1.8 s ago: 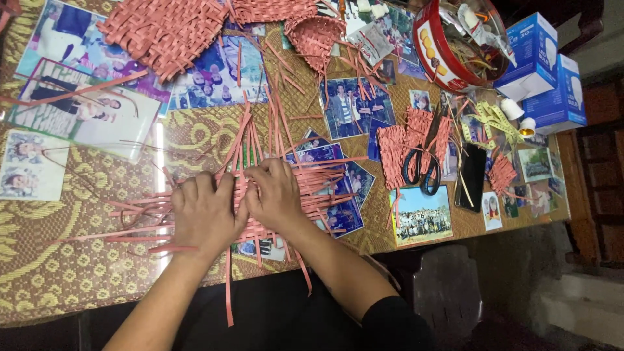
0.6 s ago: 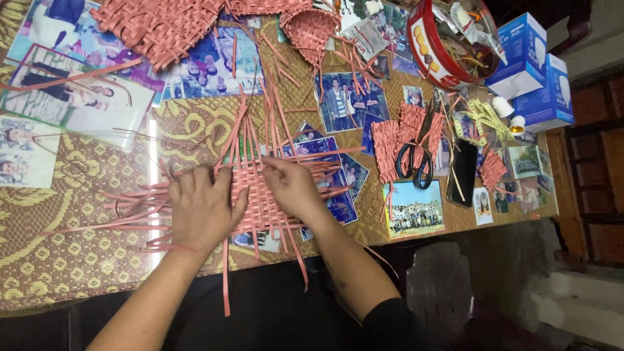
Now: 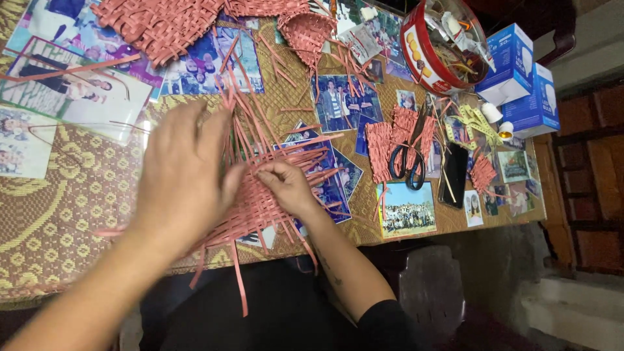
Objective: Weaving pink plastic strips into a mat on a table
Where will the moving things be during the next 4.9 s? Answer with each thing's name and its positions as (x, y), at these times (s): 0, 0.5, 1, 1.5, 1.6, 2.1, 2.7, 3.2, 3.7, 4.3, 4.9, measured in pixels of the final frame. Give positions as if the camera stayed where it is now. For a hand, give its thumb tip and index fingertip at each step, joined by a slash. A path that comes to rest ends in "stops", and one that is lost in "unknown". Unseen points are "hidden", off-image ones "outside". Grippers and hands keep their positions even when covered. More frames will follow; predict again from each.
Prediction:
unfinished pink woven mat with long loose strips: (244, 200) (243, 203) (260, 199) (263, 202) (265, 203) (268, 202) (268, 202) (269, 202) (268, 200) (251, 185) (257, 188)
left hand: (246, 167)/(224, 109) (246, 175)/(239, 180) (250, 187)/(252, 191) (251, 183)/(249, 191) (251, 184)/(249, 191) (249, 188)/(247, 192) (254, 186)/(253, 189) (255, 188)/(256, 189) (253, 186)/(251, 188) (266, 215)/(267, 207) (259, 191)/(256, 175)
right hand: (260, 175)/(255, 174) (260, 177)/(257, 176) (260, 178)/(259, 175) (261, 180)/(259, 180) (261, 181)/(258, 180) (265, 185)/(259, 184) (264, 181)/(260, 183) (266, 181)/(263, 174) (266, 176)/(269, 170) (252, 189)/(267, 152) (263, 188)/(267, 165)

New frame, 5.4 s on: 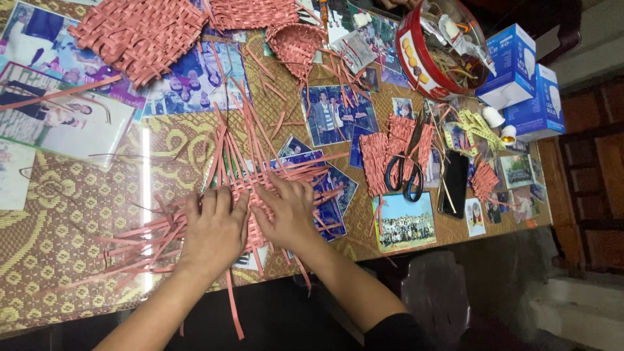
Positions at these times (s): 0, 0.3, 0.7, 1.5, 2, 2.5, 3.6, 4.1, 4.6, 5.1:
unfinished pink woven mat with long loose strips: (248, 210) (247, 206) (246, 207) (258, 209) (258, 208) (246, 210) (252, 210) (248, 202) (262, 217) (282, 200)
left hand: (249, 216)/(245, 197) (251, 204)/(235, 194) (251, 204)/(237, 191) (251, 206)/(239, 187) (253, 204)/(239, 184) (246, 201)/(230, 179) (246, 202)/(235, 184) (217, 252)/(204, 224) (241, 287)/(241, 258) (264, 195)/(267, 188)
right hand: (253, 210)/(255, 187) (255, 195)/(257, 178) (255, 196)/(257, 183) (270, 196)/(277, 177) (267, 193)/(277, 176) (253, 192)/(251, 177) (260, 236)/(264, 212) (294, 211)/(290, 185) (278, 251)/(291, 216) (310, 219)/(308, 203)

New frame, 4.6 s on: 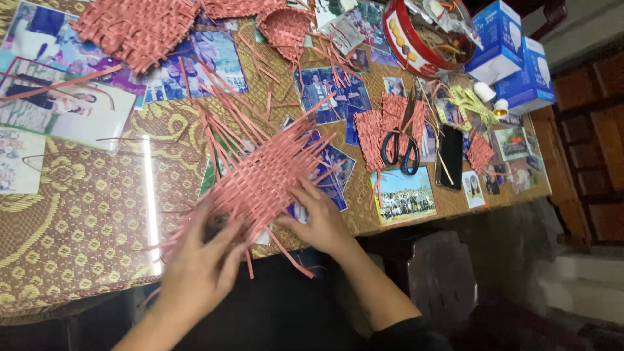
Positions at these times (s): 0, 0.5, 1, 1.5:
unfinished pink woven mat with long loose strips: (258, 183) (278, 173) (277, 168) (280, 166)
left hand: (243, 246)/(240, 217) (261, 169)/(263, 162) (261, 159)/(268, 150) (261, 155)/(271, 151)
right hand: (277, 217)/(288, 186) (306, 190)/(304, 175) (281, 178)/(295, 164) (284, 175)/(294, 160)

